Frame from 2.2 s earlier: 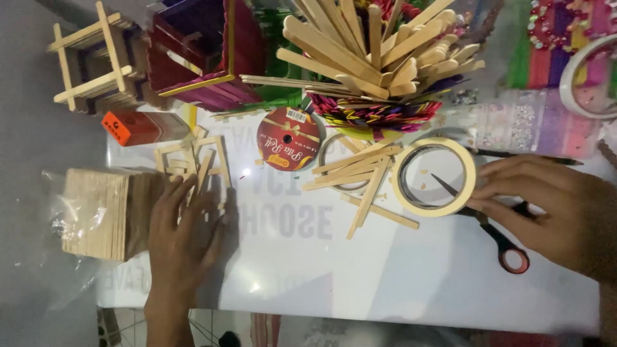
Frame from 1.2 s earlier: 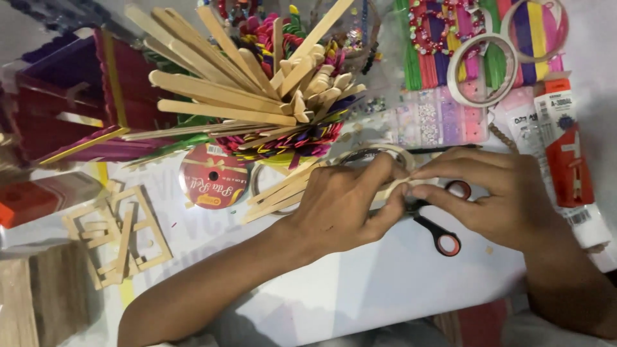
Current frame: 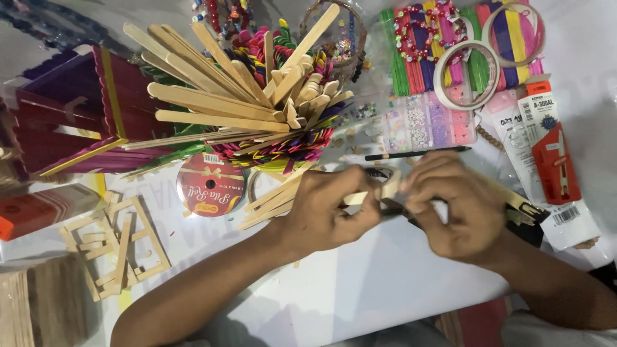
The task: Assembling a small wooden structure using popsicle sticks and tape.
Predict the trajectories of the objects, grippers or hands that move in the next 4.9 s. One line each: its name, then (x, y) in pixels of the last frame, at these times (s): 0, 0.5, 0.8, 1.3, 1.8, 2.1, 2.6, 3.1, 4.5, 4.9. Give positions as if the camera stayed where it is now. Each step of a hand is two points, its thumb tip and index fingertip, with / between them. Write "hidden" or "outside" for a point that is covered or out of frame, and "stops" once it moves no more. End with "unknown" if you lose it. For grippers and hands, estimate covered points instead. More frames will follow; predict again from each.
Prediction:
cream masking tape roll: (371, 187) (418, 175) (435, 132) (424, 126) (420, 128) stops
trimmed wooden popsicle stick: (333, 236) (333, 236) (333, 236) (333, 236) (330, 238) (333, 233) (356, 224) (383, 221) (377, 216) (367, 216)
trimmed wooden popsicle stick: hidden hidden hidden (309, 238) (302, 269) (310, 244) (340, 235) (380, 221) (374, 217) (365, 214)
left hand: (375, 192)/(367, 196) (393, 206)/(394, 174) (328, 245)/(329, 249) (297, 222)/(300, 227) (287, 262)/(280, 271) (288, 259)/(301, 242) (335, 217)/(335, 227) (374, 225)/(383, 216) (376, 227)/(374, 210) (371, 218)/(376, 203)
right hand: (408, 198)/(412, 198) (445, 192)/(462, 203) (442, 162)/(435, 166) (414, 159)/(423, 173) (359, 243)/(363, 237) (357, 230)/(360, 231) (367, 223)/(367, 223) (404, 222)/(411, 215) (382, 226)/(395, 213) (399, 204)/(398, 199)

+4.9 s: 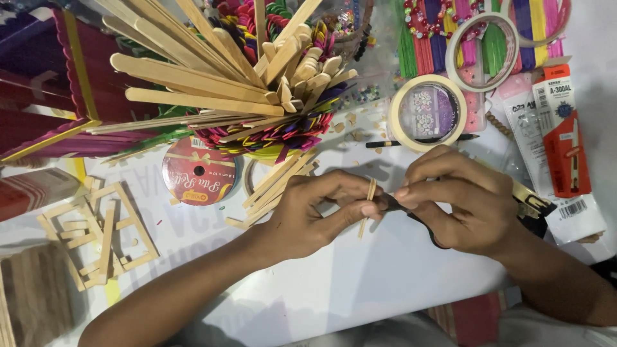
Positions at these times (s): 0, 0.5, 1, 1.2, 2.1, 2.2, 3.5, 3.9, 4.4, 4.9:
trimmed wooden popsicle stick: (367, 207) (365, 206) (365, 207) (367, 208) (370, 202) stops
left hand: (373, 210)/(378, 194) (372, 207)/(375, 186) (373, 209)/(373, 191) (374, 208)/(380, 189) (373, 207)/(381, 180) (370, 201)/(378, 176) (375, 207)/(384, 185) (374, 207)/(385, 184) (371, 204)/(385, 183) (369, 201)/(375, 194)
right hand: (403, 196)/(402, 190) (397, 197)/(414, 160) (403, 189)/(398, 182) (397, 191)/(396, 184) (387, 189)/(391, 180) (385, 189)/(392, 180) (383, 195)/(390, 179) (382, 193)/(389, 179) (380, 188)/(385, 178) (375, 196)/(376, 184)

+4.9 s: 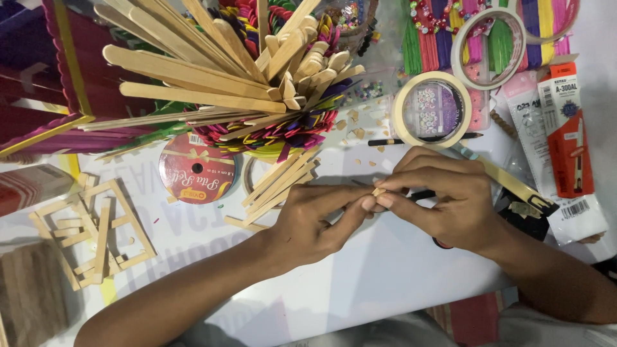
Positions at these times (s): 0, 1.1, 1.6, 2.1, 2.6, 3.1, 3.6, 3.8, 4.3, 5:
trimmed wooden popsicle stick: (375, 199) (350, 187) (357, 204) (357, 206) (352, 204) (364, 201) (362, 199) (357, 198) (351, 198) (358, 198)
trimmed wooden popsicle stick: (373, 198) (349, 186) (357, 203) (356, 205) (351, 202) (363, 200) (361, 197) (356, 197) (350, 197) (357, 197)
left hand: (371, 201)/(377, 194) (341, 184)/(354, 182) (350, 200)/(353, 206) (349, 197)/(343, 203) (358, 215)/(350, 200) (363, 205)/(372, 198) (359, 203)/(370, 191) (355, 203)/(365, 189) (359, 201)/(371, 185) (361, 207)/(367, 192)
right hand: (377, 195)/(378, 183) (359, 184)/(354, 162) (365, 203)/(361, 186) (367, 205)/(360, 191) (369, 204)/(361, 185) (374, 197)/(362, 184) (374, 199)/(362, 178) (373, 200)/(374, 185) (371, 190)/(372, 183) (374, 190)/(373, 182)

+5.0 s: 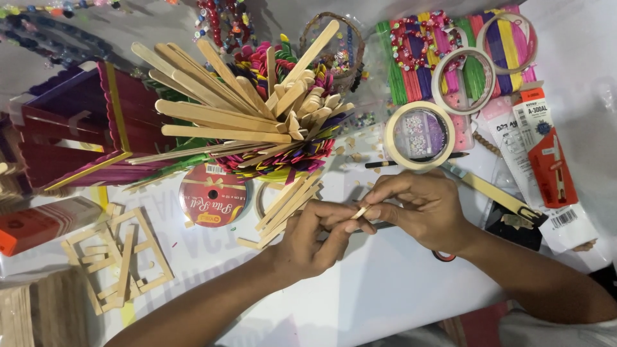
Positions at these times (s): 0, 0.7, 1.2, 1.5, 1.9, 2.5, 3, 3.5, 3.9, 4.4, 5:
trimmed wooden popsicle stick: (358, 214) (362, 202) (364, 207) (365, 208) (365, 206) (361, 211) (359, 205) (363, 213) (362, 212) (365, 213) (359, 209)
trimmed wooden popsicle stick: (357, 213) (361, 201) (363, 206) (364, 207) (364, 205) (360, 210) (358, 204) (362, 212) (361, 211) (364, 212) (358, 208)
left hand: (360, 222)/(365, 208) (360, 214)/(361, 206) (359, 217)/(363, 211) (361, 218)/(364, 213) (363, 217)/(365, 203) (356, 220)/(367, 203) (347, 210)/(363, 201) (353, 215)/(369, 209) (371, 213)/(378, 193) (369, 215)/(378, 199) (363, 215)/(370, 200)
right hand: (372, 206)/(370, 200) (372, 200)/(372, 190) (375, 205)/(372, 195) (376, 206)/(373, 200) (375, 205)/(375, 198) (372, 202)/(372, 197) (372, 193)/(372, 192) (376, 206)/(363, 200) (379, 206)/(368, 197) (372, 211)/(365, 200) (371, 206)/(372, 203)

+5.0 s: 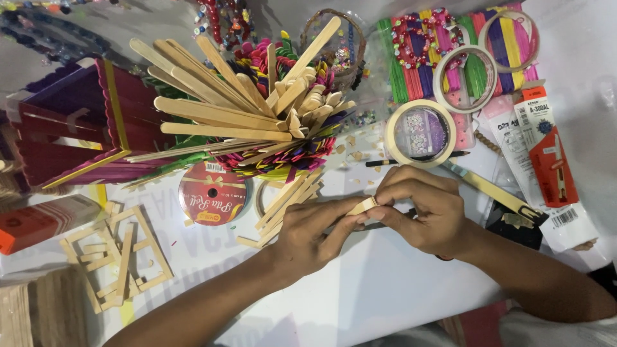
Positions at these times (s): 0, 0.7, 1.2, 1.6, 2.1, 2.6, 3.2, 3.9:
trimmed wooden popsicle stick: (360, 208) (365, 222) (361, 212) (361, 211) (361, 211) (371, 241) (373, 249) (374, 209)
trimmed wooden popsicle stick: (359, 207) (364, 221) (360, 211) (360, 210) (360, 210) (370, 240) (372, 248) (373, 208)
left hand: (363, 215)/(370, 199) (371, 227)/(386, 222) (361, 222)/(373, 226) (361, 220)/(373, 223) (361, 220)/(373, 224) (368, 240)/(378, 264) (373, 242)/(381, 268) (364, 219)/(370, 210)
right hand: (372, 206)/(373, 202) (371, 216)/(364, 217) (370, 208)/(359, 206) (364, 210)/(369, 202) (367, 209)/(367, 204) (373, 245)/(368, 228) (378, 246)/(372, 234) (393, 206)/(375, 187)

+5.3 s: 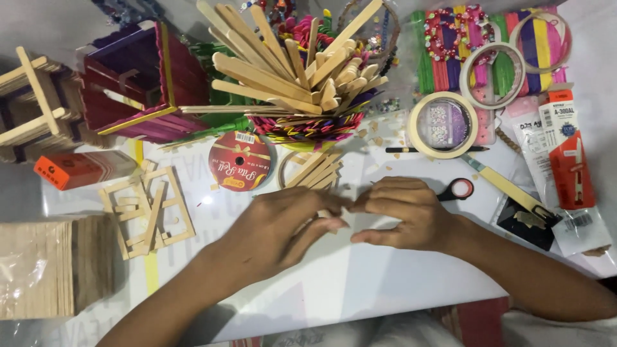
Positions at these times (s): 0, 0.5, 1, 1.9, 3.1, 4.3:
plain wooden popsicle stick: hidden (291, 219) (325, 234) (355, 177) (365, 197) hidden
left hand: (342, 222)/(344, 215) (163, 214)/(158, 204) (278, 221)/(272, 209) (357, 183)/(355, 183) (369, 205)/(371, 197) (366, 199)/(372, 203)
right hand: (348, 236)/(360, 215) (336, 252)/(321, 232) (351, 220)/(340, 218) (370, 193)/(361, 187) (368, 199)/(361, 205) (363, 203)/(369, 204)

